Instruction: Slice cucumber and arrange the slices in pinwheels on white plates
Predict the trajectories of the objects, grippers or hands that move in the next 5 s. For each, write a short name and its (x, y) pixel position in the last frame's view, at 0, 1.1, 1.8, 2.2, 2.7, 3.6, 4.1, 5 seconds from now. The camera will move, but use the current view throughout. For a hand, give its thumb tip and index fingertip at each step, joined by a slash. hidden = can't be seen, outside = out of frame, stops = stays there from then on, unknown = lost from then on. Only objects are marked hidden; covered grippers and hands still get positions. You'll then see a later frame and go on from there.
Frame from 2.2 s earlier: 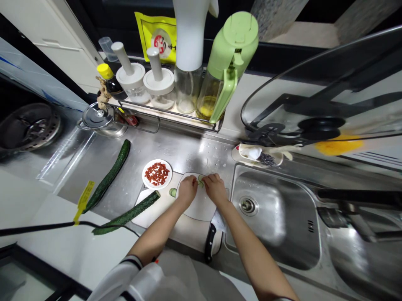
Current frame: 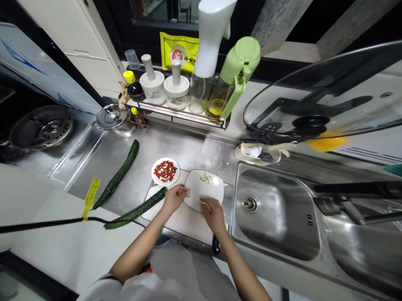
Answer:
thin cucumber slice: (188, 193) (206, 201) (213, 197) (216, 195) stops
left hand: (186, 193)/(186, 191) (205, 199)/(205, 199) (209, 196)/(210, 197) (211, 194)/(212, 195) (211, 195)/(212, 192) (213, 201)/(216, 197) (180, 190)/(182, 185) (179, 191)/(182, 191)
right hand: (203, 204)/(200, 200) (208, 202)/(207, 204) (220, 197)/(217, 199) (222, 193)/(220, 195) (225, 194)/(223, 193) (222, 206)/(221, 197) (217, 207)/(215, 199) (212, 208)/(209, 203)

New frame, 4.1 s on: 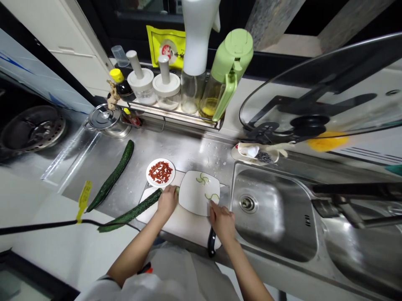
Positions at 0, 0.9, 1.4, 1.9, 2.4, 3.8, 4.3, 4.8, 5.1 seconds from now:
thin cucumber slice: hidden (177, 190) (189, 201) (197, 209) (203, 206) (213, 197) stops
left hand: (175, 192)/(177, 187) (173, 192)/(176, 193) (188, 200)/(188, 201) (194, 198)/(195, 207) (202, 205)/(200, 202) (210, 192)/(212, 192) stops
right hand: (212, 208)/(211, 201) (207, 211)/(204, 205) (198, 205)/(195, 201) (200, 208)/(199, 209) (205, 209)/(204, 211) (216, 202)/(213, 200) stops

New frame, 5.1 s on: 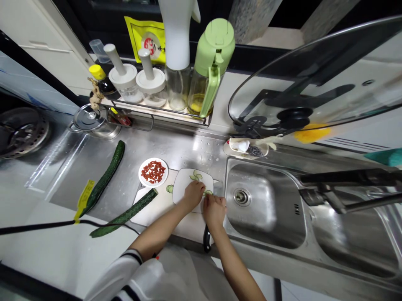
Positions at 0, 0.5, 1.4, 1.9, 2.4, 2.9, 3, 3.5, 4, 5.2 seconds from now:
thin cucumber slice: hidden hidden (166, 191) (177, 210) (182, 214) (186, 210) (187, 208) stops
left hand: (204, 187)/(205, 190) (167, 192)/(170, 188) (168, 192)/(171, 191) (183, 203)/(183, 202) (187, 198)/(187, 206) (189, 201)/(189, 197) (189, 199)/(189, 196) (188, 197)/(191, 196) (189, 196)/(190, 196) (188, 199)/(190, 201)
right hand: (207, 199)/(206, 197) (208, 205)/(206, 201) (200, 211)/(197, 208) (190, 205)/(188, 198) (191, 207)/(189, 207) (195, 207)/(193, 204) (196, 206)/(194, 205) (195, 206)/(191, 204) (195, 205)/(192, 205) (192, 212)/(188, 209)

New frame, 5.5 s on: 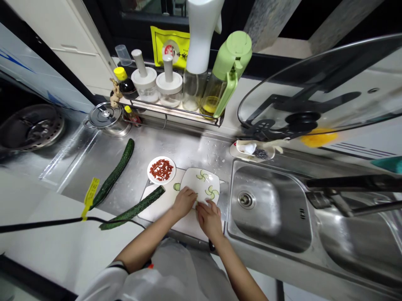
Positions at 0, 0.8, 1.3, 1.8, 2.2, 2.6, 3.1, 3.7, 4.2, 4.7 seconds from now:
thin cucumber slice: hidden hidden hidden hidden hidden (176, 184) (194, 200) (197, 206) (197, 200) (197, 201)
left hand: (195, 197)/(197, 200) (177, 188)/(180, 183) (177, 189)/(180, 184) (177, 188)/(178, 183) (177, 187)/(177, 184) (177, 188)/(177, 187) (194, 199)/(193, 200) (197, 198)/(198, 204) (194, 199)/(192, 197) (193, 200)/(193, 200)
right hand: (199, 211)/(195, 207) (200, 210)/(196, 207) (200, 211)/(196, 208) (200, 210)/(195, 207) (200, 210)/(196, 208) (200, 211)/(196, 208) (198, 201)/(196, 199) (201, 206)/(199, 206) (204, 201)/(202, 203) (203, 198)/(201, 200)

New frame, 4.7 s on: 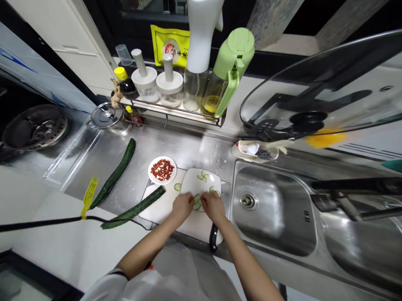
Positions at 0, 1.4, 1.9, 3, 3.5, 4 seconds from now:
thin cucumber slice: hidden hidden (178, 186) (193, 202) (194, 205) (194, 195)
left hand: (193, 201)/(194, 201) (191, 199)/(192, 199) (176, 189)/(179, 185) (192, 200)/(193, 200) (194, 195)/(195, 205) (192, 195)/(191, 192)
right hand: (204, 199)/(202, 201) (202, 199)/(200, 198) (204, 205)/(200, 203) (197, 203)/(195, 199) (198, 205)/(195, 204) (200, 196)/(198, 197)

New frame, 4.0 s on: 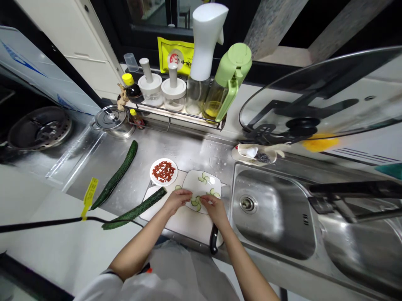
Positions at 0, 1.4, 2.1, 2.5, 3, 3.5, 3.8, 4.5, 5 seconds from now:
thin cucumber slice: (195, 196) (189, 186) stops
thin cucumber slice: hidden hidden hidden (179, 188) (179, 188) (181, 191) (188, 196) (190, 201) (190, 193)
left hand: (192, 196)/(192, 194) (187, 196)/(188, 187) (183, 193)/(184, 184) (175, 190)/(176, 188) (177, 188)/(177, 186) (178, 193)/(180, 191) (188, 197)/(189, 197) (191, 196)/(189, 194) (190, 190)/(189, 189)
right hand: (201, 198)/(199, 199) (194, 195)/(190, 186) (193, 196)/(191, 187) (195, 202)/(193, 196) (195, 207)/(192, 201) (194, 204)/(190, 199) (192, 199)/(190, 196) (193, 201)/(191, 202) (194, 198)/(194, 197)

